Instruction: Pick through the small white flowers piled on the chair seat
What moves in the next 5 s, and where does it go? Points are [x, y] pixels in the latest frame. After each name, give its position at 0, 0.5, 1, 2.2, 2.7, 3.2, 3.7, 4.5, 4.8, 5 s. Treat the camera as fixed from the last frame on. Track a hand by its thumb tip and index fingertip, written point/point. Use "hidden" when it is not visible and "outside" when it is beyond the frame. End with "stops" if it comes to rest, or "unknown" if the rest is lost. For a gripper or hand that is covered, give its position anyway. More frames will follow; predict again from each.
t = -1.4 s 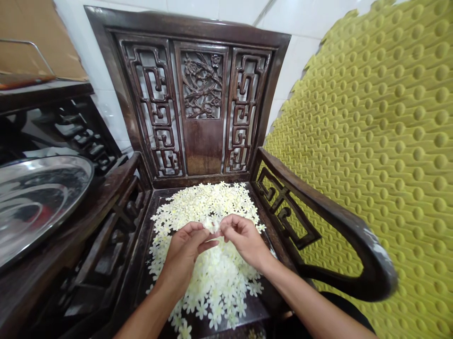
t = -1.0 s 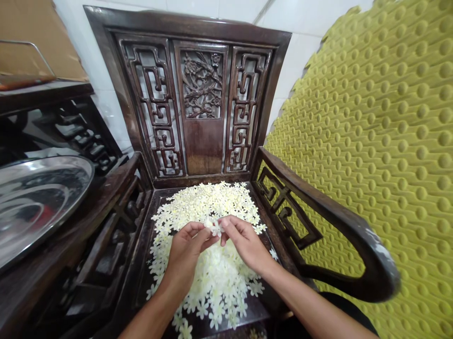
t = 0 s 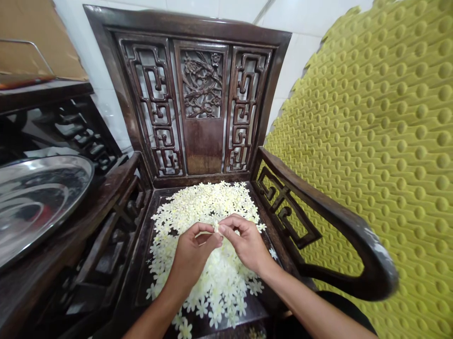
left hand: [222, 234]/[216, 234] [219, 232]/[217, 232] [219, 236]/[217, 235] [214, 231]/[214, 234] [214, 234]/[214, 236] [208, 225]/[206, 227] [213, 228]/[211, 231] [217, 231]/[215, 232] [211, 225]/[209, 228] [209, 224]/[206, 227]
right hand: [220, 226]/[217, 231] [222, 225]/[218, 229] [223, 226]/[219, 234] [220, 230]/[216, 234] [223, 231]/[220, 236] [227, 219]/[226, 224] [219, 229]/[217, 228] [225, 226]/[222, 234] [227, 220]/[225, 228] [230, 218]/[225, 219]

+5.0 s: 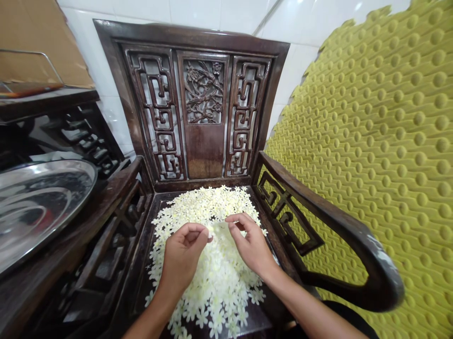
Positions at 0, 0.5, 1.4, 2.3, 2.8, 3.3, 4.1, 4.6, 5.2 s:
small cluster of white flowers: [210, 230] [218, 235] [218, 236] [218, 235] [218, 234] [216, 238] [212, 234] [214, 232] [219, 234]
left hand: [210, 229]/[207, 233] [220, 238]/[216, 237] [223, 241]/[214, 238] [223, 241]/[215, 237] [222, 241]/[216, 237] [219, 241]/[212, 237] [214, 236]/[208, 234] [216, 235]/[211, 233] [222, 240]/[217, 237]
right hand: [231, 223]/[226, 224] [224, 235]/[218, 237] [226, 233]/[222, 240] [225, 233]/[222, 242] [225, 233]/[222, 245] [223, 235]/[221, 242] [227, 227]/[226, 235] [222, 233]/[219, 231] [225, 233]/[223, 241]

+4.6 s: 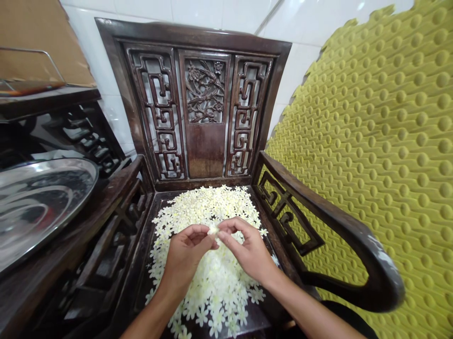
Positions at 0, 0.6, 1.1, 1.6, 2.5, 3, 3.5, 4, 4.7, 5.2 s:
small cluster of white flowers: [214, 231] [218, 233] [218, 236] [218, 238] [213, 228] [217, 234] [221, 234] [221, 236] [221, 238] [217, 235]
left hand: [215, 234]/[210, 232] [222, 239]/[217, 236] [219, 234]/[217, 236] [218, 237]/[213, 238] [213, 231]/[210, 233] [220, 239]/[217, 238] [223, 242]/[218, 238] [221, 242]/[219, 239] stops
right hand: [222, 232]/[219, 230] [225, 232]/[222, 240] [226, 234]/[222, 241] [226, 233]/[224, 238] [227, 223]/[226, 235] [219, 233]/[220, 238] [226, 229]/[223, 238] [227, 230]/[225, 241] [226, 231]/[225, 242] [224, 233]/[221, 241]

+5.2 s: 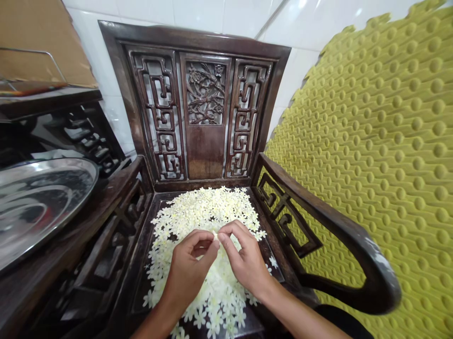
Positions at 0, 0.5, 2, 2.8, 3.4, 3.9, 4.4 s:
right hand: [223, 234]/[220, 243] [216, 239]/[214, 234] [225, 234]/[222, 246] stops

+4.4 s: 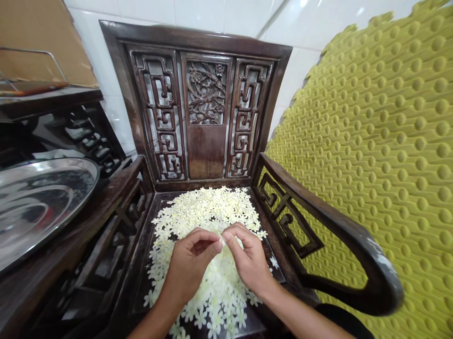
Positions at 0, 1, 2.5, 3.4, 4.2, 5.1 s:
small cluster of white flowers: [222, 239] [217, 238] [217, 238] [218, 238] [214, 237] [210, 231]
left hand: [222, 243]/[220, 244] [217, 239]/[214, 242] [218, 236]/[215, 237] [218, 236]/[216, 238] [215, 234]/[215, 238] [209, 231]/[208, 234]
right hand: [225, 234]/[225, 247] [223, 236]/[220, 243] [224, 235]/[219, 243] [226, 235]/[219, 241] [222, 239]/[217, 240] [225, 231]/[224, 228]

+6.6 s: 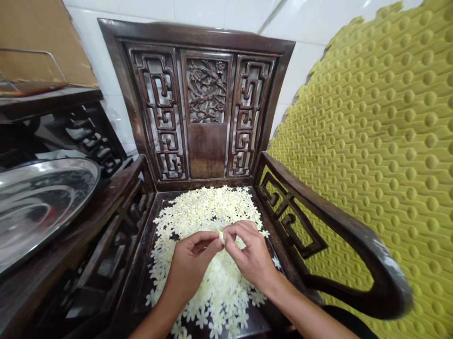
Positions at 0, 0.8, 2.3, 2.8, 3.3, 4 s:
small cluster of white flowers: [222, 236] [222, 238] [219, 241] [208, 230] [219, 236] [221, 238]
left hand: [222, 242]/[221, 240] [223, 241]/[221, 239] [219, 240]/[218, 245] [208, 234]/[207, 236] [219, 239]/[219, 240] [220, 239]/[220, 239]
right hand: [226, 235]/[224, 242] [226, 235]/[223, 242] [224, 238]/[222, 244] [231, 227]/[234, 238] [224, 237]/[220, 242] [227, 236]/[223, 243]

